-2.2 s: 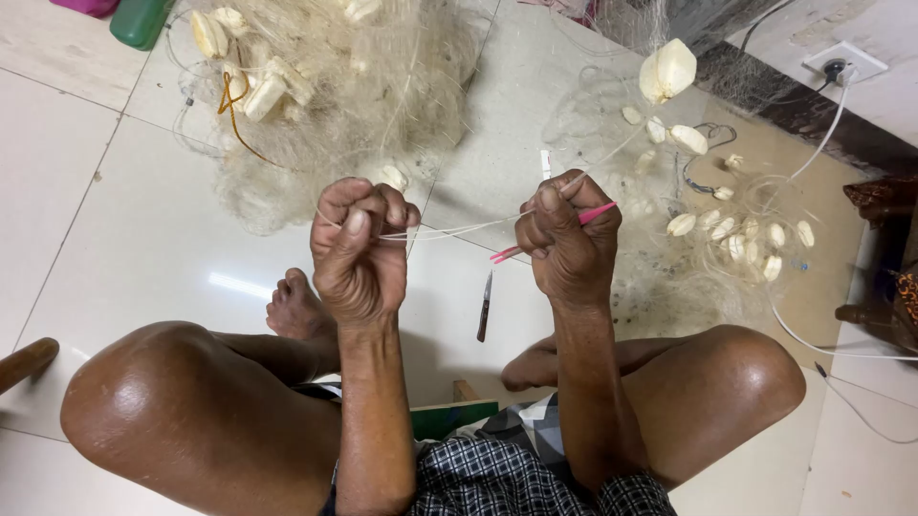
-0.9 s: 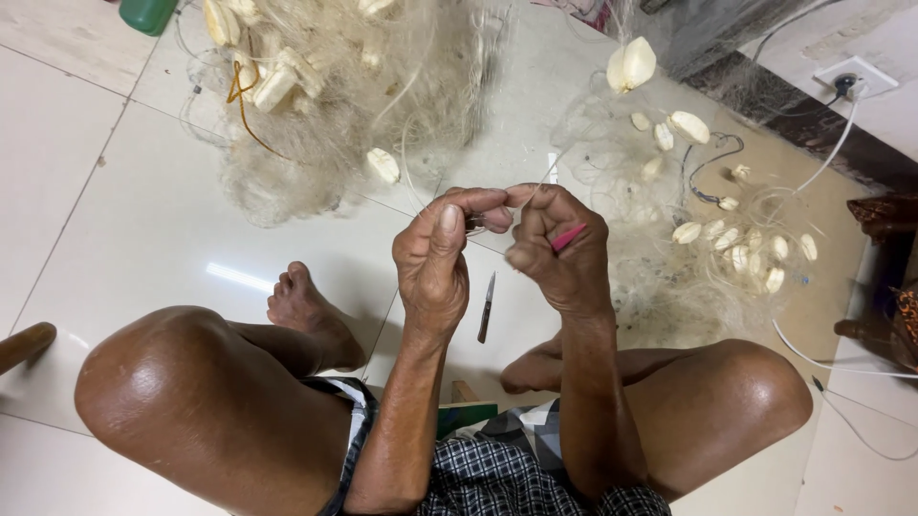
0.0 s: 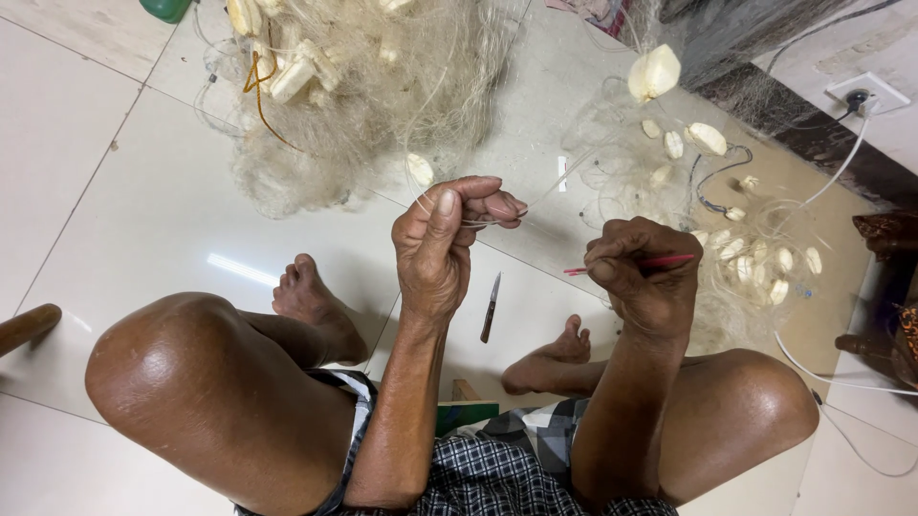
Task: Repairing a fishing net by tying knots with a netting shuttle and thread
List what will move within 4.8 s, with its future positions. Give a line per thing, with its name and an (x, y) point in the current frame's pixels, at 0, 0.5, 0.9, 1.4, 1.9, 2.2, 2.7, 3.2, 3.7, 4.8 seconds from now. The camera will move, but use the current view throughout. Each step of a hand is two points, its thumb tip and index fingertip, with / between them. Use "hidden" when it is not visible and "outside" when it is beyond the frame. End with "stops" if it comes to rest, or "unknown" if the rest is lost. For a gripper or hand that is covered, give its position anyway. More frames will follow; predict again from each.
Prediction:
pink netting shuttle: (638, 264) (633, 258) (616, 249) (605, 240) (570, 237) (571, 238) (566, 240) (617, 210) (576, 184) (635, 212)
fishing net with white cord and floats: (485, 222) (470, 214) (473, 219) (478, 224) (503, 229) (502, 224) (496, 222) (478, 203) (459, 221) (486, 250)
left hand: (448, 195)/(494, 179) (439, 194)/(469, 177) (442, 191)/(477, 171) (449, 195)/(482, 176) (483, 201)/(512, 181) (474, 202)/(495, 179) (463, 200)/(492, 187) (436, 195)/(472, 179) (419, 204)/(455, 195) (459, 225)/(502, 229)
right hand: (586, 266)/(600, 258) (584, 238)/(593, 237) (569, 227)/(575, 229) (580, 213)/(574, 212) (511, 219)/(513, 212) (522, 213)/(526, 212) (517, 212)/(520, 213) (632, 196)/(570, 193) (588, 188)/(551, 156) (605, 216)/(572, 237)

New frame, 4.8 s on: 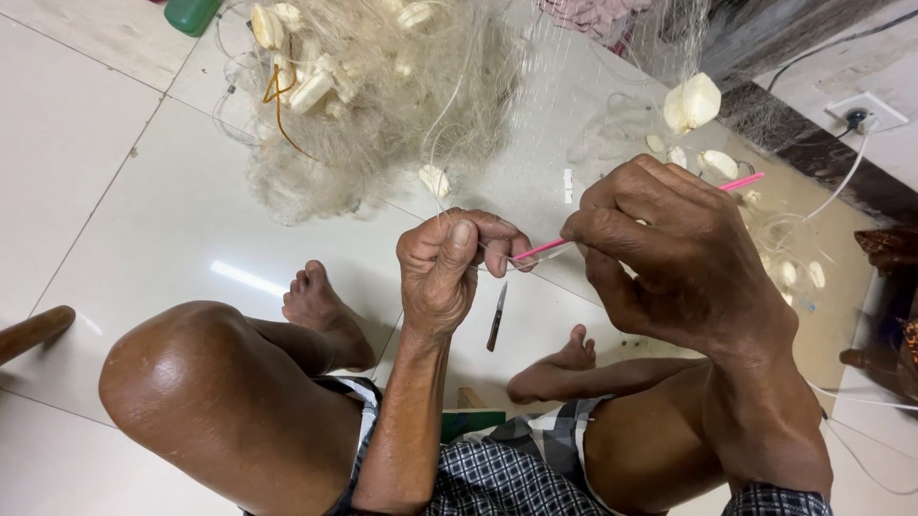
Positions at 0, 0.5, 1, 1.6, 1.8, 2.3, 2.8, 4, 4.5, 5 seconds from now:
pink netting shuttle: (638, 218) (641, 226) (620, 230) (581, 241) (563, 250) (530, 253) (465, 299) hidden hidden hidden
fishing net with white cord and floats: (495, 254) (502, 268) (499, 261) (498, 257) (511, 255) (509, 245) (506, 234) (428, 202) (448, 202) (492, 219)
left hand: (469, 229)/(510, 234) (474, 233)/(516, 238) (473, 229)/(513, 229) (475, 227)/(522, 240) (491, 234)/(534, 242) (485, 222)/(513, 233) (489, 210)/(515, 217) (404, 178)/(434, 178) (407, 183)/(443, 186) (451, 201)/(483, 203)
right hand: (610, 221)/(578, 241) (609, 230)/(577, 244) (589, 242)/(563, 241) (547, 255)/(539, 249) (512, 291)/(535, 256) (497, 261)/(480, 257) (416, 313)/(418, 330) unknown

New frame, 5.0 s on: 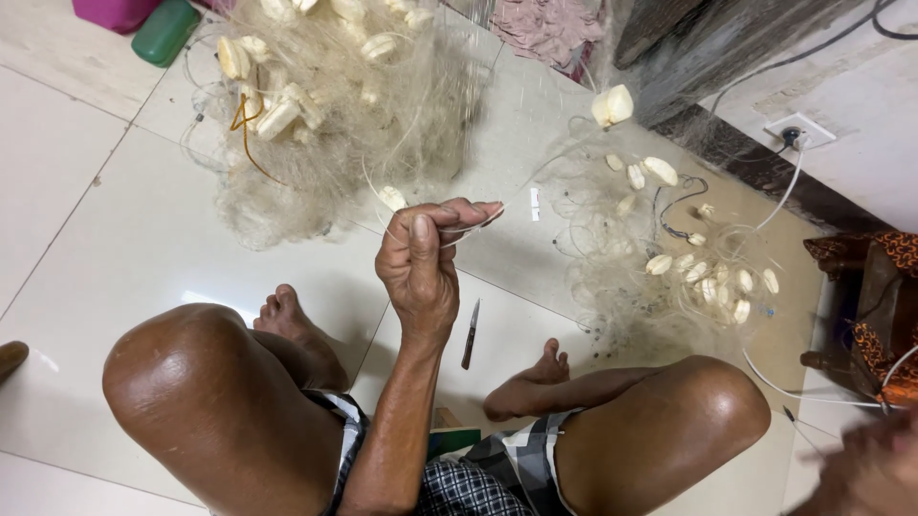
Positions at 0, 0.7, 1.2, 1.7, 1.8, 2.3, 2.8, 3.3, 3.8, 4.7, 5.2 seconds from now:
pink netting shuttle: hidden (565, 238) (563, 274) (609, 259) (611, 257) (613, 237) (612, 243) (608, 252) (597, 216) (599, 196) (586, 183)
fishing net with white cord and floats: (462, 235) (491, 236) (476, 241) (492, 249) (503, 249) (517, 247) (526, 245) (524, 237) (511, 233) (534, 232) (539, 244)
left hand: (422, 219)/(453, 220) (450, 214)/(486, 215) (438, 218)/(469, 219) (460, 224)/(486, 219) (475, 227)/(489, 219) (484, 225)/(505, 213) (496, 228)/(515, 227) (493, 227)/(511, 216) (485, 228)/(506, 221) (518, 232)/(511, 218) (521, 244)/(520, 223)
right hand: (856, 391)/(864, 397) (501, 259)/(526, 209) (525, 268)/(518, 263) (561, 258)/(554, 262) (565, 253)/(559, 258) (569, 223)/(561, 227) (565, 224)/(562, 230) (559, 227)/(556, 230) (534, 195)/(537, 208) (574, 196)/(573, 195) (610, 201)/(567, 164)

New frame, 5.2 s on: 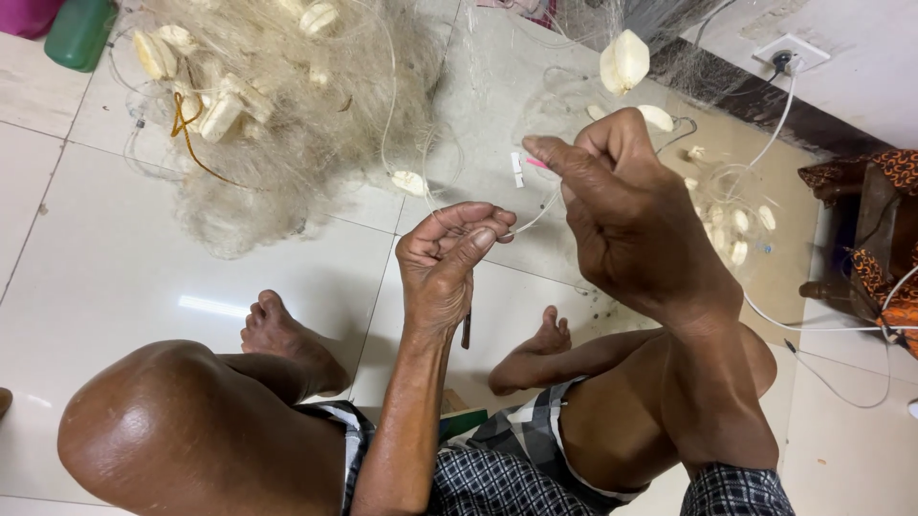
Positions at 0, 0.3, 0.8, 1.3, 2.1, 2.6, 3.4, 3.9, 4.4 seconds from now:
pink netting shuttle: (552, 166) (633, 176) (612, 175) (575, 212) (456, 375) (602, 441) (697, 483) (878, 349) (565, 227)
fishing net with white cord and floats: (512, 234) (512, 238) (515, 260) (501, 267) (505, 246) (491, 235) (506, 236) stops
left hand: (492, 236)/(489, 212) (494, 243)/(485, 230) (498, 265)/(486, 258) (499, 274)/(490, 262) (498, 243)/(495, 226) (484, 236)/(480, 221) (491, 241)/(488, 225) (490, 249)/(488, 234) (491, 250)/(485, 234)
right hand: (581, 183)/(529, 148) (584, 180)/(531, 189) (546, 201)/(541, 214) (504, 254)/(509, 253) (414, 426)/(423, 436) unknown

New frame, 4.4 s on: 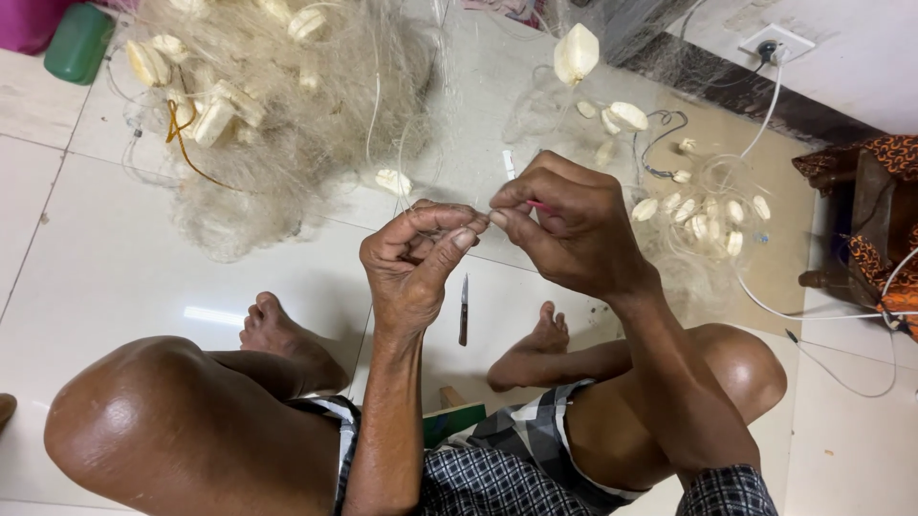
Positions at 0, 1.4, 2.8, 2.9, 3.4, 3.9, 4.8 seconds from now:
pink netting shuttle: (542, 206) (525, 242) (526, 259) (529, 260) (524, 267) (527, 270) (536, 270)
fishing net with white cord and floats: (486, 219) (450, 217) (466, 221) (466, 221) (480, 223) stops
left hand: (473, 233)/(467, 218) (422, 202)/(442, 204) (451, 216)/(441, 210) (448, 213)/(443, 207) (468, 221)/(453, 213) (473, 226)/(462, 195) (474, 220)/(474, 208)
right hand: (493, 215)/(493, 198) (491, 239)/(492, 246) (495, 257)/(497, 267) (494, 257)/(496, 264) (495, 264)/(496, 271) stops

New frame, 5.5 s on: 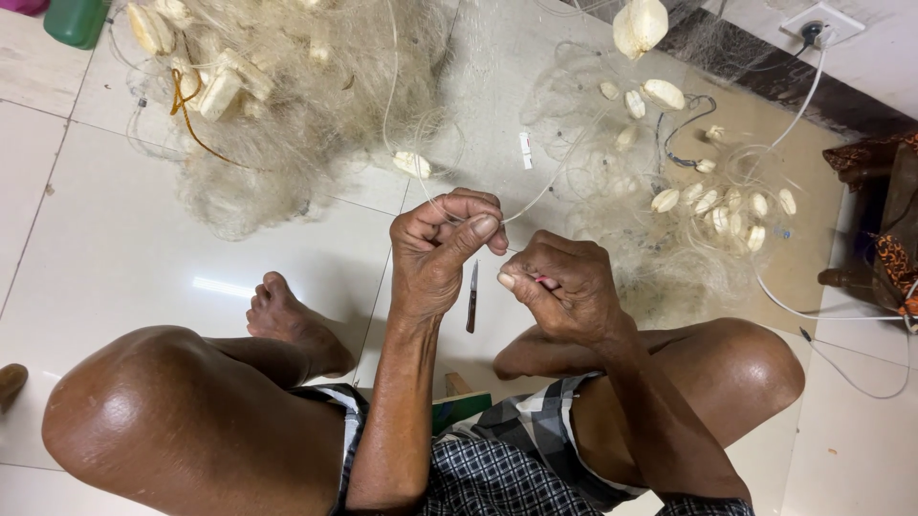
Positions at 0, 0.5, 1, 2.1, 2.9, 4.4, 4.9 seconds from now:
pink netting shuttle: (545, 281) (542, 273) (543, 194) (561, 218) (548, 224) (621, 182) (607, 190)
fishing net with white cord and floats: (502, 222) (494, 218) (493, 220) (491, 236) (482, 240) (477, 241) (474, 243)
left hand: (493, 219)/(496, 213) (487, 218)/(486, 217) (486, 227)/(484, 224) (478, 245)/(476, 239) (484, 235)/(484, 230) (480, 230)/(473, 244) (476, 233)/(470, 244)
right hand: (508, 272)/(512, 283) (514, 268)/(518, 268) (560, 198)/(532, 179) (524, 219)/(526, 214) (482, 224)/(468, 208) (524, 232)/(522, 256) (500, 298)/(519, 257)

